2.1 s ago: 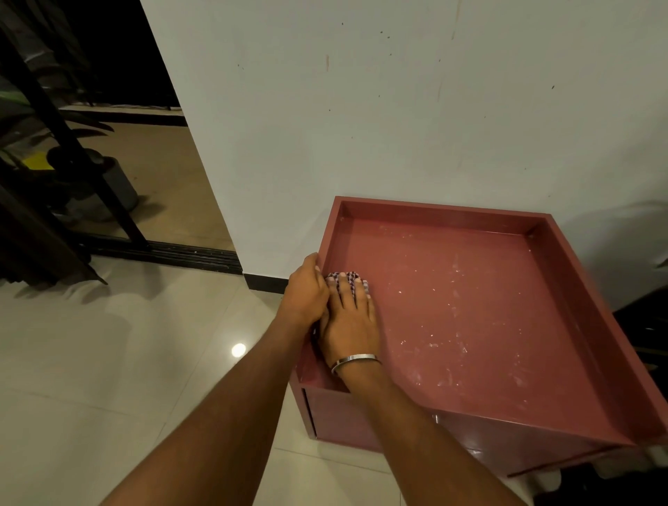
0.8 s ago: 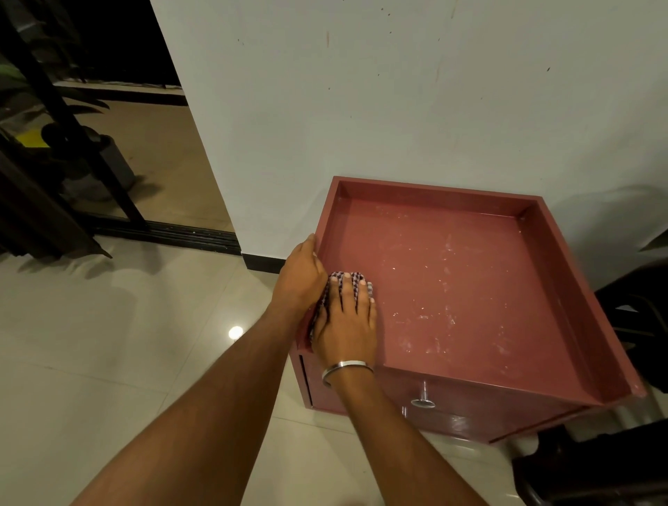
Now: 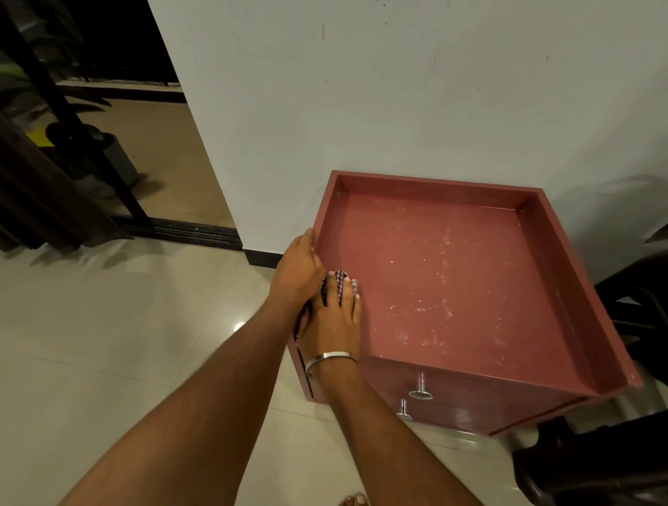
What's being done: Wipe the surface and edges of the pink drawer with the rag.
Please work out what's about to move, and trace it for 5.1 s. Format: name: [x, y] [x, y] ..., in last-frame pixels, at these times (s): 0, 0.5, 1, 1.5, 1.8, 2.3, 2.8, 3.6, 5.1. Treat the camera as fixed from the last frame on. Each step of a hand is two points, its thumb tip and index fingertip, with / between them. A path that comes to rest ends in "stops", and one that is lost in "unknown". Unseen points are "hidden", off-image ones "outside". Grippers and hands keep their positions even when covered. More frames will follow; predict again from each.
checkered rag: [334, 288] [339, 294] [335, 291] [347, 285] [374, 294] [358, 275] [356, 257] [378, 241] [377, 211]
left hand: [313, 247]/[310, 227] [313, 251]/[316, 222] [314, 253]/[323, 218] [331, 249]/[326, 218] [334, 247]/[324, 217] [332, 246]/[324, 215] [333, 242]/[324, 212] [334, 240]/[323, 209] [336, 230]/[326, 198]
right hand: [304, 305]/[320, 273] [326, 312]/[334, 284] [317, 308]/[327, 281] [327, 307]/[338, 280] [360, 311]/[368, 284] [347, 288]/[356, 263] [340, 269]/[349, 244] [364, 249]/[376, 227] [369, 219]/[377, 200]

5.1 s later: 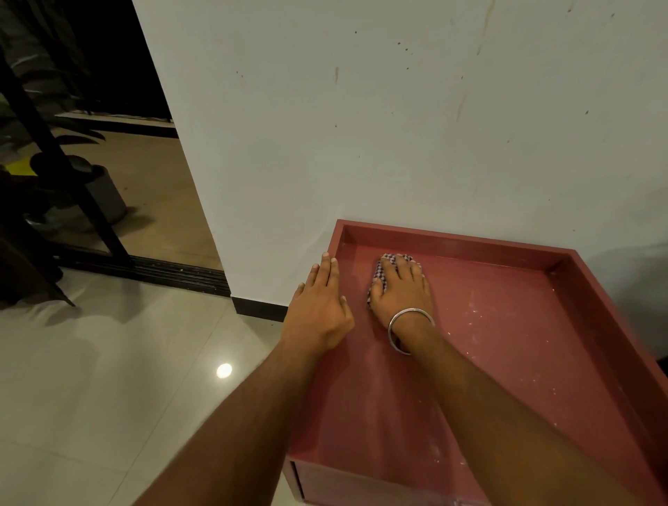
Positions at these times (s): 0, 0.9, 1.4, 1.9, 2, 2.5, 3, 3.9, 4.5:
checkered rag: [390, 269] [389, 261] [409, 258] [429, 264] [420, 265] [428, 274] [439, 282] [427, 305] [434, 319]
left hand: [344, 294]/[333, 255] [347, 289]/[334, 251] [347, 289]/[335, 250] [347, 291]/[334, 251] [347, 292]/[335, 250] [347, 296]/[334, 253] [346, 301]/[332, 258] [344, 313]/[330, 267] [341, 323]/[327, 275]
right hand: [382, 279]/[390, 256] [379, 269]/[385, 247] [392, 268]/[402, 243] [409, 273]/[420, 249] [401, 274]/[412, 250] [411, 286]/[421, 261] [418, 295]/[428, 268] [410, 321]/[417, 287] [417, 338]/[423, 301]

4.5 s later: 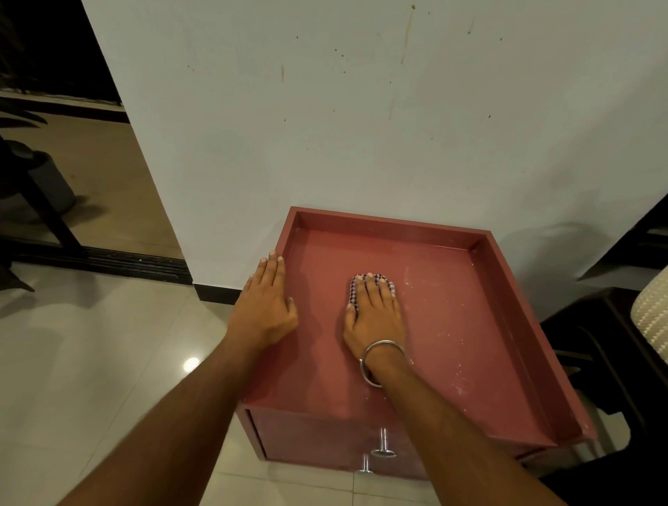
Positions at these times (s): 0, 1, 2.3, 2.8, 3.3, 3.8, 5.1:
checkered rag: [369, 289] [381, 313] [381, 344] [418, 351] [420, 346] [417, 335] [423, 297]
left hand: [290, 295]/[277, 255] [288, 308]/[274, 265] [281, 334]/[268, 286] [281, 341]/[266, 291] [317, 361]/[307, 316] [354, 370]/[339, 325] [353, 360]/[336, 316]
right hand: [353, 304]/[362, 275] [361, 328]/[376, 296] [357, 362]/[374, 326] [391, 365]/[407, 332] [398, 366]/[408, 330] [399, 353]/[408, 317] [408, 312]/[416, 284]

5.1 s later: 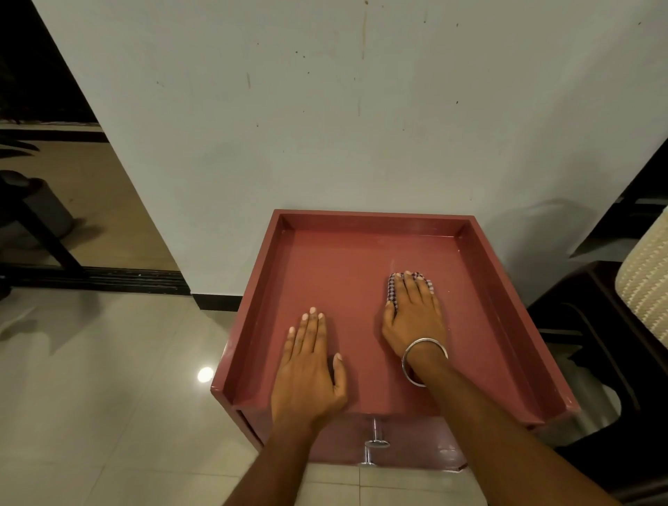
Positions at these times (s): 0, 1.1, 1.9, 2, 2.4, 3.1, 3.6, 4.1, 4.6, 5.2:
checkered rag: [407, 287] [397, 270] [396, 258] [383, 258] [390, 249] [383, 242] [388, 240] [398, 243] [411, 246] [415, 256]
right hand: [392, 303]/[400, 275] [384, 284]/[392, 259] [378, 271]/[389, 248] [368, 271]/[376, 247] [376, 260]/[384, 238] [370, 253]/[377, 232] [372, 251]/[379, 229] [386, 256]/[394, 234] [399, 258]/[405, 237] [401, 270]/[408, 246]

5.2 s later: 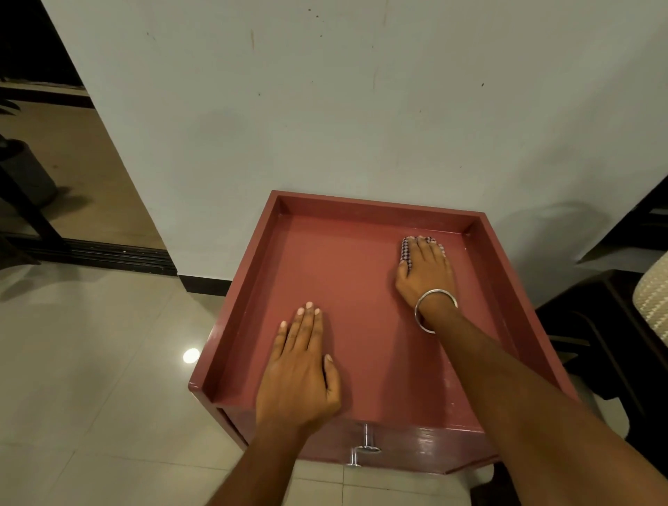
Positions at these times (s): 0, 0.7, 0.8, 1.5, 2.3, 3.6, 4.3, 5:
checkered rag: [420, 251] [416, 272] [414, 274] [437, 293] [430, 317] [465, 338] [490, 336] [477, 317]
left hand: [327, 357]/[316, 310] [327, 358]/[314, 310] [327, 358]/[315, 310] [327, 358]/[313, 311] [328, 359]/[312, 311] [329, 359]/[315, 311] [383, 357]/[366, 309] [387, 356]/[369, 308]
right hand: [404, 265]/[413, 240] [399, 287]/[408, 258] [402, 291]/[407, 261] [421, 307]/[427, 276] [411, 339]/[418, 300] [456, 361]/[463, 318] [475, 355]/[482, 314] [455, 333]/[463, 296]

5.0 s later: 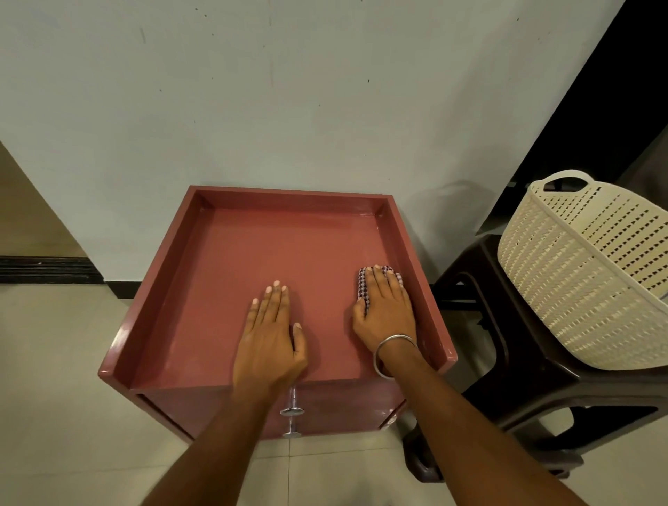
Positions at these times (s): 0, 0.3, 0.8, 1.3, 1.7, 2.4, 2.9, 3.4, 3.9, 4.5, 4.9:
checkered rag: [378, 284] [381, 276] [376, 263] [374, 253] [364, 244] [368, 234] [365, 225] stops
right hand: [360, 299]/[367, 268] [369, 290]/[375, 260] [366, 278]/[371, 251] [365, 267]/[371, 241] [355, 256]/[361, 232] [358, 246]/[366, 224] [357, 238]/[365, 217] [355, 231]/[363, 212] [355, 230]/[362, 210] [352, 225]/[366, 206] [354, 227]/[360, 213]

